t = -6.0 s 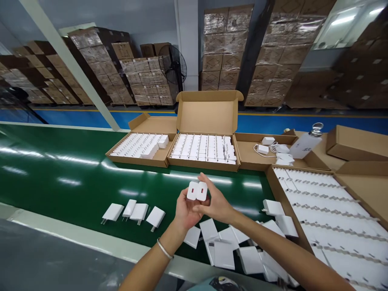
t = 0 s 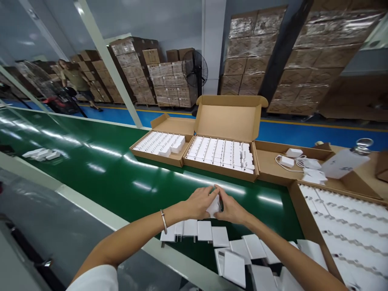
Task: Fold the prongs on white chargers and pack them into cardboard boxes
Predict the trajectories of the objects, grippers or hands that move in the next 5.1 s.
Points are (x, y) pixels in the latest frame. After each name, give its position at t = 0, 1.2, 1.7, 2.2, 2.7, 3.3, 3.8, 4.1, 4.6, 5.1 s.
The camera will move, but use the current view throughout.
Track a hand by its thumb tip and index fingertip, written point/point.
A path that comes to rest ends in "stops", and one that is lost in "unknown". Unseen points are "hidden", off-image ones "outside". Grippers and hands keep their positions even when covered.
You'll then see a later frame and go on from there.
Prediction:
white charger: (216, 202) (203, 172) (211, 171) (190, 156) hidden hidden hidden hidden hidden hidden
white charger: (212, 207) (180, 152) hidden hidden hidden hidden hidden hidden hidden hidden
white charger: hidden hidden hidden hidden hidden (273, 204) (252, 202) (228, 199) (210, 199) hidden
white charger: hidden hidden hidden hidden hidden hidden (216, 190) (195, 191) (202, 201) (217, 203)
left hand: (209, 215)/(219, 190) (179, 157)/(180, 153) (173, 156)/(174, 153) (190, 163)/(190, 153) (181, 148)/(171, 143) (273, 266)/(276, 243) (217, 186)/(218, 184) (197, 188)/(196, 187) (197, 204)/(199, 190) (213, 207)/(226, 195)
right hand: (217, 214)/(216, 186) (213, 183)/(214, 181) (210, 178)/(215, 171) (219, 197)/(213, 183) (283, 265)/(261, 237) (275, 194)/(268, 199) (251, 204)/(250, 196) (230, 209)/(225, 192) (205, 181)/(207, 190) (220, 191)/(217, 193)

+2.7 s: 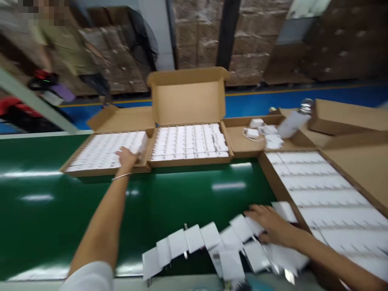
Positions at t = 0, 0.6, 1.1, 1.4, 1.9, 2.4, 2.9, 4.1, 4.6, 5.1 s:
white charger: hidden (251, 186) (232, 190) (209, 195) (190, 203) hidden hidden hidden hidden hidden
white charger: hidden hidden (195, 192) (171, 201) (182, 209) (199, 203) (208, 203) (134, 156) hidden hidden
left hand: (142, 152)/(124, 148) (261, 244)/(258, 220) (194, 188)/(196, 182) (173, 197)/(172, 194) (177, 216)/(176, 197) (196, 210)/(206, 192) (206, 210)/(211, 185) (138, 165)/(135, 150) (143, 161)/(142, 155) (155, 158)/(152, 154)
right hand: (266, 235)/(245, 216) (251, 176)/(245, 181) (232, 194)/(229, 183) (214, 206)/(205, 187) (180, 186)/(185, 192) (199, 189)/(197, 192) (205, 185)/(208, 192) (262, 191)/(251, 181) (257, 195)/(247, 183) (260, 194)/(251, 189)

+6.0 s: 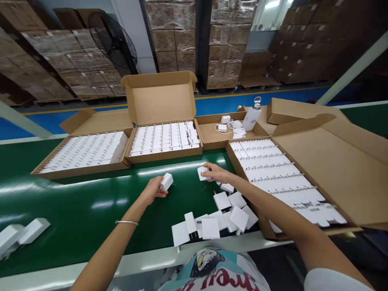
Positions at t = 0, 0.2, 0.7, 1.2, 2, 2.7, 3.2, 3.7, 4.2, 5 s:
white charger: (166, 182) (162, 185) (170, 189) (179, 181) (134, 191) (138, 191) (138, 191) (141, 198) hidden hidden
white charger: (203, 173) (190, 172) (175, 182) (181, 174) (145, 187) (145, 186) (149, 190) (152, 200) (124, 136) hidden
white charger: hidden hidden hidden (220, 175) (145, 172) (160, 162) (160, 162) (160, 162) (210, 175) (169, 174)
left hand: (165, 177)/(168, 181) (158, 179)/(162, 186) (165, 185)/(165, 186) (180, 188)/(184, 174) (127, 194)/(148, 182) (133, 189)/(148, 182) (134, 189)/(155, 184) (130, 194)/(149, 185) (124, 139)/(125, 131) (123, 174)/(128, 161)
right hand: (202, 173)/(202, 169) (186, 175)/(188, 168) (194, 182)/(185, 172) (222, 185)/(217, 175) (159, 168)/(151, 166) (137, 184)/(136, 181) (141, 169)/(144, 181) (152, 170)/(157, 174) (213, 181)/(211, 171) (185, 183)/(180, 174)

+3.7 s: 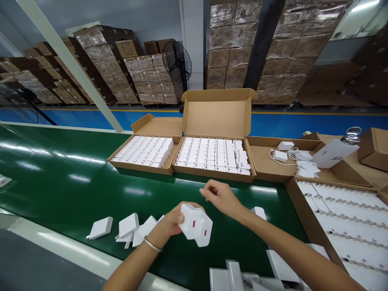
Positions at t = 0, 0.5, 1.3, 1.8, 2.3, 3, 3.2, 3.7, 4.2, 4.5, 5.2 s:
white charger: (204, 230) (174, 142) hidden hidden hidden hidden hidden hidden hidden hidden hidden
white charger: (259, 213) (268, 218) (225, 204) (202, 212) (206, 202) (208, 216) (201, 224) (213, 223) (201, 234) (195, 242) (167, 152)
white charger: hidden hidden (158, 230) (169, 210) (188, 203) (201, 210) (194, 216) (208, 218) (184, 205) (183, 213) hidden
white charger: hidden hidden hidden (199, 277) (199, 277) (231, 251) (232, 215) (213, 212) (214, 232) (209, 238) hidden
left hand: (183, 214)/(199, 207) (173, 145)/(175, 138) (172, 182)/(177, 169) (170, 200)/(173, 202) (188, 197)/(190, 207) (199, 213)/(204, 199) (191, 221)/(196, 203) (204, 221)/(207, 193) (183, 204)/(202, 196) (180, 207)/(201, 203) (166, 159)/(176, 146)
right hand: (204, 192)/(206, 195) (265, 223)/(261, 207) (233, 216)/(226, 201) (202, 211)/(199, 195) (206, 201)/(208, 197) (224, 245)/(214, 218) (220, 212)/(221, 195) (215, 187)/(211, 193) (209, 220)/(206, 182) (194, 237)/(191, 206) (324, 270)/(288, 244)

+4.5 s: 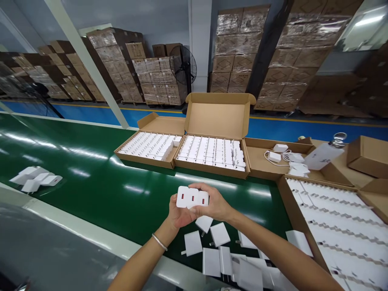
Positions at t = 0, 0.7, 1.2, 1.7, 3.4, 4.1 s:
white charger: (193, 198) (172, 149) hidden hidden hidden hidden
white charger: hidden (213, 196) (213, 196) (213, 196) (221, 219) (242, 224)
white charger: hidden hidden (253, 209) (220, 193) (232, 195) (224, 205)
white charger: hidden hidden hidden hidden (266, 221) (279, 224)
left hand: (180, 191)/(198, 191) (168, 153)/(178, 142) (172, 153)/(179, 142) (175, 139)/(172, 140) (210, 215)/(213, 201) (223, 218)/(226, 198)
right hand: (191, 212)/(189, 189) (305, 257)/(276, 234) (261, 217)/(244, 203) (220, 197)/(217, 185) (231, 188)/(228, 190) (283, 231)/(268, 214)

